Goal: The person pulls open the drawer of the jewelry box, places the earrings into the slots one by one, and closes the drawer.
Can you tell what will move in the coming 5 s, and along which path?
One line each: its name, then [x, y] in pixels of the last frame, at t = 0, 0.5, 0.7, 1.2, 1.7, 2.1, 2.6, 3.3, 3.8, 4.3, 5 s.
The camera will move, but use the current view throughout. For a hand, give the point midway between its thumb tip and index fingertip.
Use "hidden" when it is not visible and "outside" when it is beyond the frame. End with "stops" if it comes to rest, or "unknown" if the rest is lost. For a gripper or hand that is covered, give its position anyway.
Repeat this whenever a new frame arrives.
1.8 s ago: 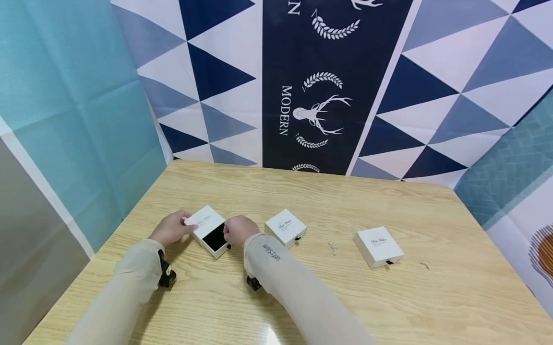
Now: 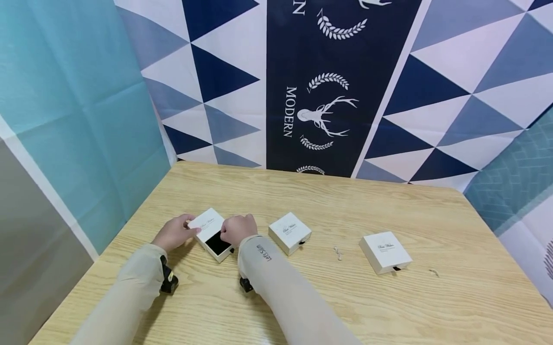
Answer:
white drawer jewelry box: [212, 233] [212, 233] [212, 234] [213, 233] [214, 234] [215, 236] [218, 236] [228, 242] stops
left hand: [207, 225] [207, 225] [207, 225] [207, 225] [207, 226] [206, 225] [220, 216] [213, 228] stops
right hand: [233, 236] [235, 237] [233, 233] [232, 235] [236, 218] [251, 225] [259, 239] [259, 241] [258, 244] stops

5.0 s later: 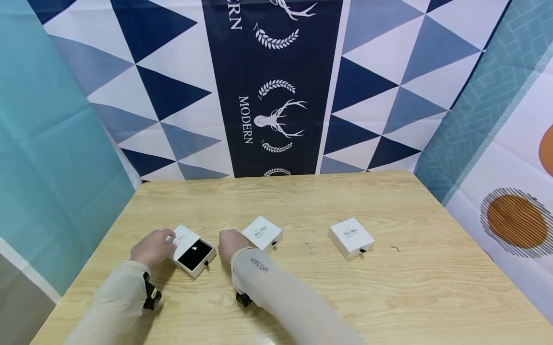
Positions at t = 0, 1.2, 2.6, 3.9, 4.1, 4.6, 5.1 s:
small silver stud earring: hidden [212, 231] [247, 255] [257, 271] [257, 271] [252, 269] [242, 272]
left hand: [183, 242] [220, 231] [258, 261] [264, 273] [264, 272] [257, 259] [210, 237]
right hand: [230, 250] [223, 234] [254, 256] [266, 274] [266, 275] [263, 272] [253, 274]

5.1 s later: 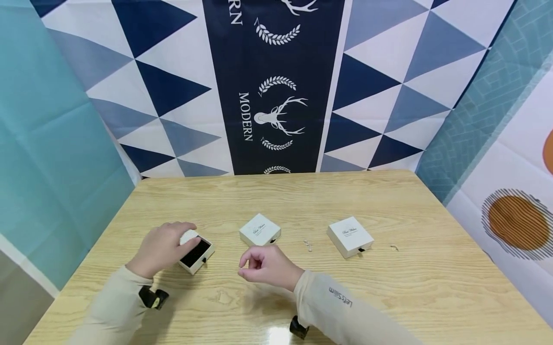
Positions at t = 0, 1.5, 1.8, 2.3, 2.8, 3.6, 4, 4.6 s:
small silver stud earring: [239, 269] [205, 257] [202, 258] [201, 250] [200, 244] [204, 243] [201, 249] hidden
left hand: [208, 234] [177, 242] stops
right hand: [250, 272] [217, 260] [213, 260] [211, 251] [210, 246] [213, 245] [212, 250] [210, 253]

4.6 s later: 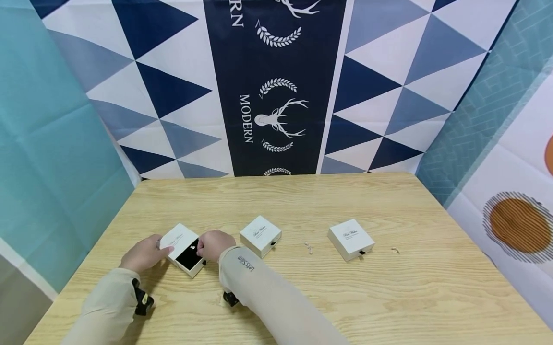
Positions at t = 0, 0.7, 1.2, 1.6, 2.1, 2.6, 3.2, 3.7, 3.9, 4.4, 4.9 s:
right hand: [209, 255] [206, 253] [210, 253] [209, 256] [210, 253] [211, 252] [209, 248] [220, 259] [221, 263] [216, 265] [216, 265]

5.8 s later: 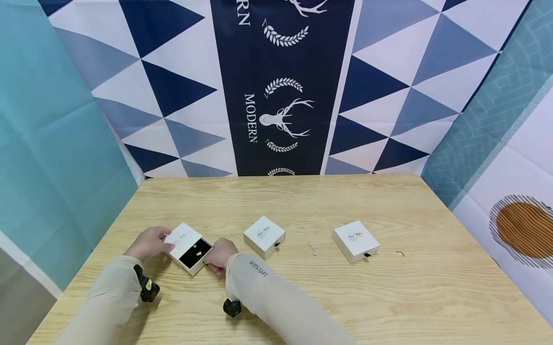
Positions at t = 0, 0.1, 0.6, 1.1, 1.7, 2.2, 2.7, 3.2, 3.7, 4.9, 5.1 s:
right hand: [218, 264] [219, 263] [215, 256] [210, 252] [208, 255] [201, 254] [202, 259] [214, 263] [231, 261] [297, 259] [301, 258]

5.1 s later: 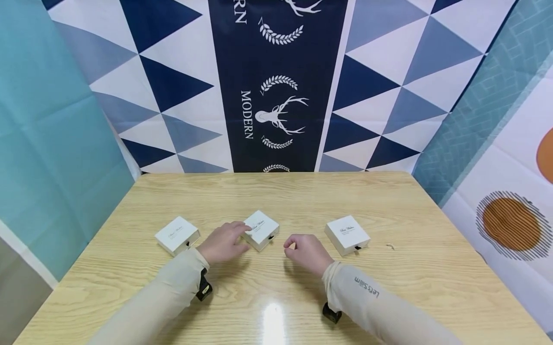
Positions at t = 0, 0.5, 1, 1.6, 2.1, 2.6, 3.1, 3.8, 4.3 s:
left hand: [259, 237] [258, 226] stops
right hand: [294, 250] [288, 252] [283, 247] [280, 246] [279, 244] [282, 247] [281, 245] [285, 245] [285, 247]

